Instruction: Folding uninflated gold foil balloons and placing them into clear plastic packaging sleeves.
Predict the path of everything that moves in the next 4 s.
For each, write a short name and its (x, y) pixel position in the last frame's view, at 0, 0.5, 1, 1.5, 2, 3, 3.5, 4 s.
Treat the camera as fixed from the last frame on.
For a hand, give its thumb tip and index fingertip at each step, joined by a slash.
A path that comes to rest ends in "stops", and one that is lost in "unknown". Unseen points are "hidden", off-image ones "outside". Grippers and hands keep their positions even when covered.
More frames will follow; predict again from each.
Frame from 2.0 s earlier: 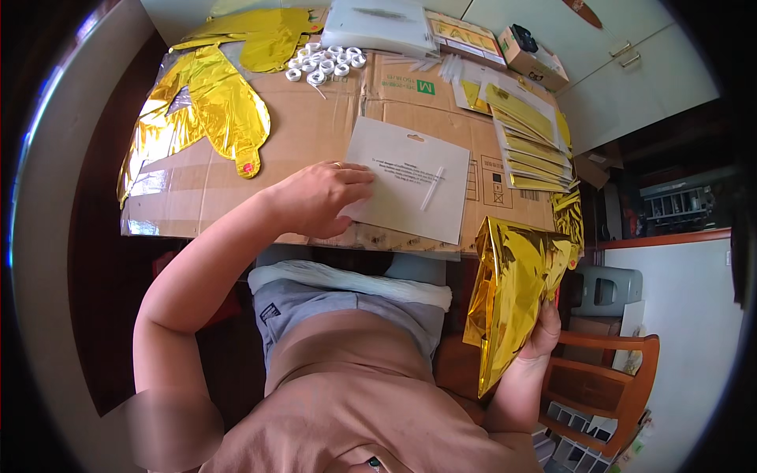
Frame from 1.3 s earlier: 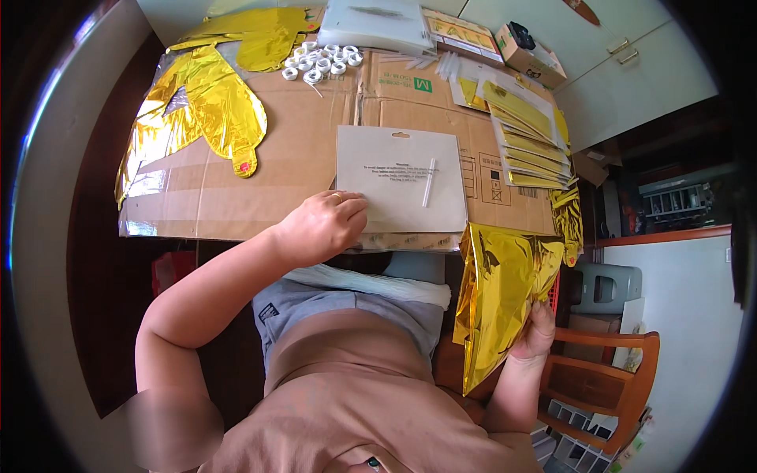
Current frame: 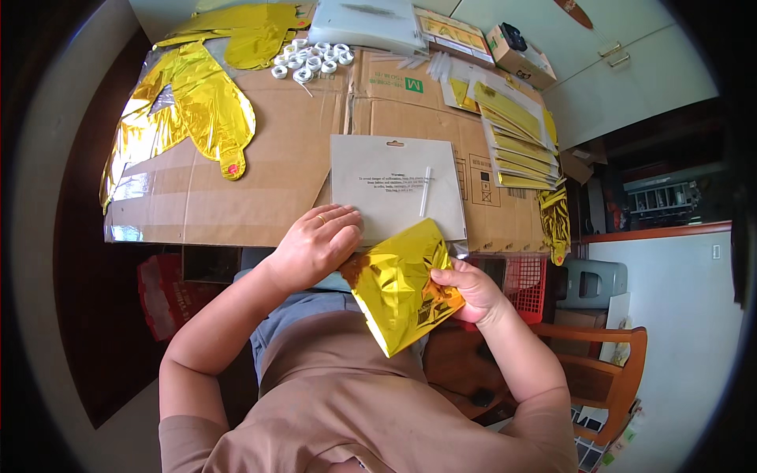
folded gold foil balloon: (401, 286) (408, 270) (398, 265) (391, 256) (394, 257) (402, 233) (398, 218) (389, 212)
left hand: (354, 238)/(352, 233) (351, 244)/(351, 237) (350, 248)/(352, 241) (352, 255)/(355, 245) (350, 246)/(349, 239) (348, 246)/(351, 236) (348, 248)/(358, 235) (343, 240)/(350, 230)
right hand: (433, 270)/(414, 260) (436, 268)/(427, 257) (424, 265)/(417, 254) (417, 254)/(410, 249) (444, 276)/(426, 260) (438, 262)/(437, 246) (436, 242)/(437, 227) (429, 236)/(428, 225)

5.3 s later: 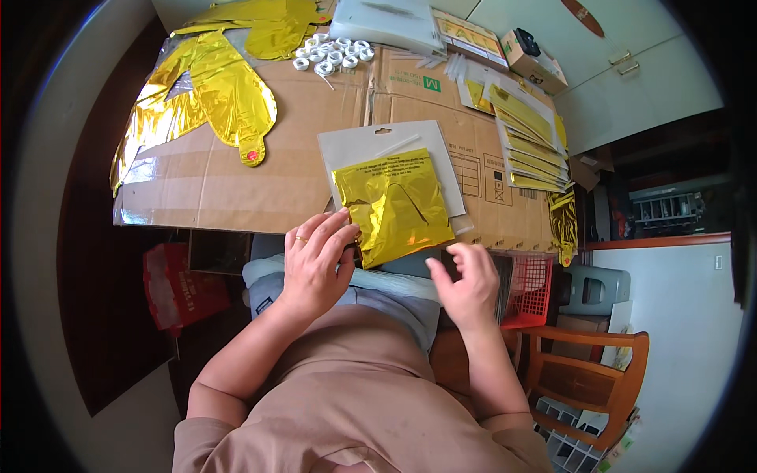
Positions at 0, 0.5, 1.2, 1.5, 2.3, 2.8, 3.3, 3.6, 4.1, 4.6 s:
folded gold foil balloon: (393, 207) (392, 207) (390, 196) (387, 197) (387, 188) (387, 201) (387, 193) (387, 200) (389, 204) (388, 196)
left hand: (343, 250)/(354, 225) (360, 257)/(334, 238) (375, 237)/(382, 240) (371, 237)/(380, 242) (374, 233)/(381, 242) (377, 237)/(387, 238) (378, 241)/(384, 247) (381, 247)/(387, 240) stops
right hand: (429, 262)/(451, 249) (400, 256)/(390, 236) (405, 231)/(401, 221) (398, 238)/(394, 222) (399, 219)/(396, 210) (396, 247)/(388, 231) (397, 231)/(394, 217) (390, 244)/(385, 229) (406, 254)/(400, 241) (407, 246)/(397, 231)

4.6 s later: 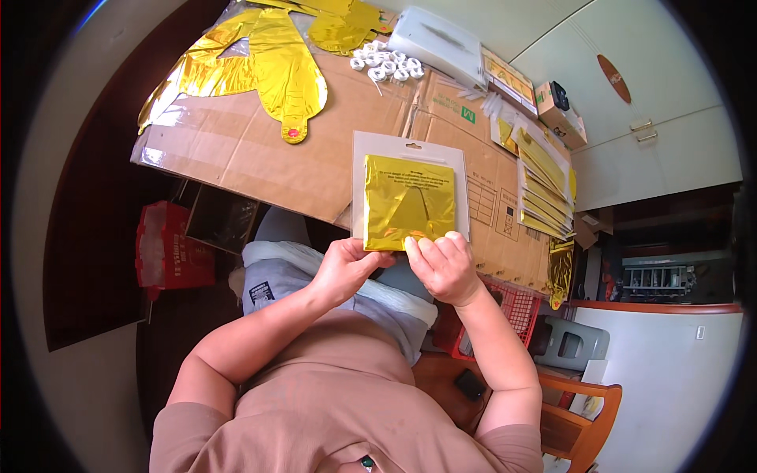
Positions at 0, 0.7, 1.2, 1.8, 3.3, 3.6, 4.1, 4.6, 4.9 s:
folded gold foil balloon: (409, 205) (405, 203) (406, 207) (400, 205) (397, 193) (399, 194) (399, 192) stops
left hand: (387, 250)/(395, 248) (387, 250)/(395, 248) (387, 253)/(394, 251) (380, 251)/(390, 248) (402, 254)/(404, 263) (405, 255)/(410, 264) (392, 253)/(396, 255) (399, 253)/(407, 258) (401, 255)/(409, 259)
right hand: (416, 256)/(411, 239) (419, 258)/(419, 244) (437, 251)/(439, 241) (438, 251)/(443, 242) (427, 254)/(434, 258) (423, 257)/(433, 256) (417, 251)/(416, 242) stops

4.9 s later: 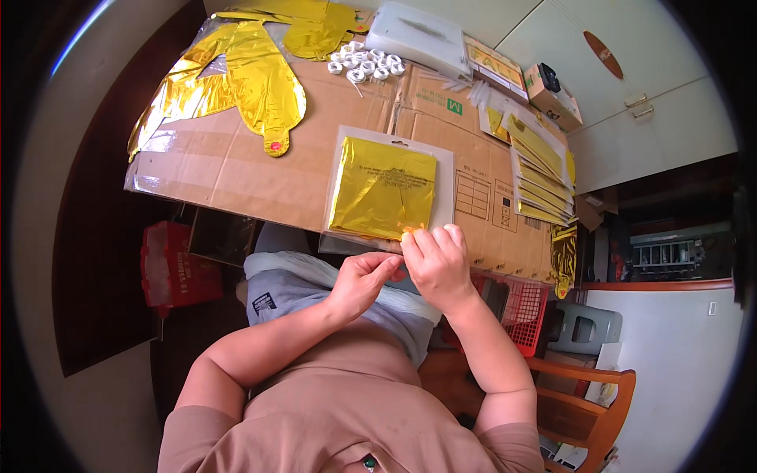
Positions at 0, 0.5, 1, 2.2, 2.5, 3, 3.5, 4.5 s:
folded gold foil balloon: (384, 189) (385, 187) (383, 196) (384, 208) (382, 207) (384, 208) (386, 212) (372, 231)
clear plastic sleeve with backing card and straw: (389, 189) (392, 190) (389, 196) (393, 205) (390, 205) (391, 206) (393, 210) (382, 230)
left hand: (397, 258)/(406, 261) (397, 258)/(406, 265) (393, 271)/(397, 283) (357, 241)/(362, 144) (316, 237)/(320, 181) (338, 252)/(343, 188) (340, 264)/(345, 191) (315, 247)/(303, 235)
right hand: (409, 253)/(413, 239) (408, 248)/(413, 237) (406, 253)/(413, 244) (432, 271)/(443, 227) (436, 261)/(449, 236) (415, 240)/(432, 206) (412, 251)/(423, 217) (446, 269)/(450, 267)

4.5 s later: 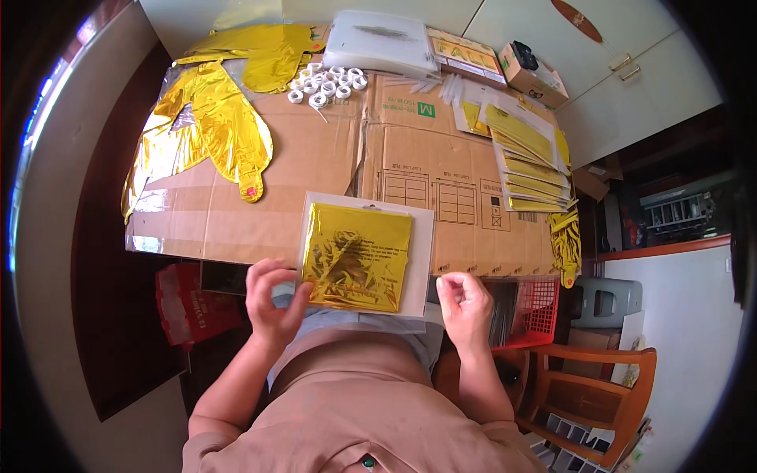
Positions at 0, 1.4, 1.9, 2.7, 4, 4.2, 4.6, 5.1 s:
folded gold foil balloon: (357, 258) (340, 229) (358, 226) (363, 223) (372, 227) (372, 232) stops
clear plastic sleeve with backing card and straw: (367, 255) (351, 227) (368, 222) (373, 220) (389, 222) (389, 225) stops
left hand: (306, 281)/(292, 273) (285, 243)/(289, 240) (365, 283)/(372, 255) (372, 269)/(370, 262) (353, 180)/(346, 177) (356, 181)/(356, 173) (356, 189)/(356, 181) (356, 190)/(356, 181)
right hand: (440, 281)/(444, 278) (422, 278)/(426, 247) (423, 277)/(434, 247) (365, 305)/(387, 257) (397, 257)/(400, 217) (395, 254)/(398, 208) (393, 225)/(399, 196) (392, 218)/(397, 190)

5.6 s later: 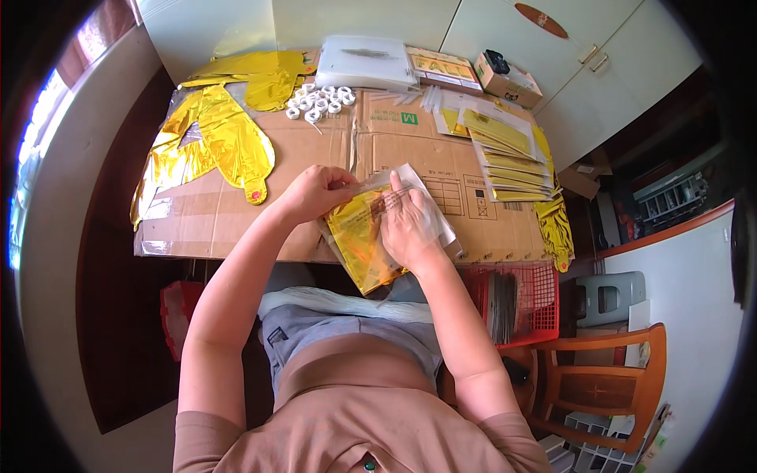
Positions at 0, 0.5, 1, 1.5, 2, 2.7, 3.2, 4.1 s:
left hand: (350, 196)/(350, 186) (350, 197)/(351, 187) (349, 198)/(350, 187) (350, 198)/(351, 186) (350, 198)/(350, 185) (350, 199)/(348, 186) (353, 207)/(352, 172) (356, 210)/(355, 176)
right hand: (386, 214)/(388, 188) (387, 213)/(390, 186) (388, 213)/(392, 186) (384, 215)/(387, 193) (382, 213)/(387, 190) (385, 214)/(390, 194) (389, 212)/(397, 198) (406, 236)/(410, 226)

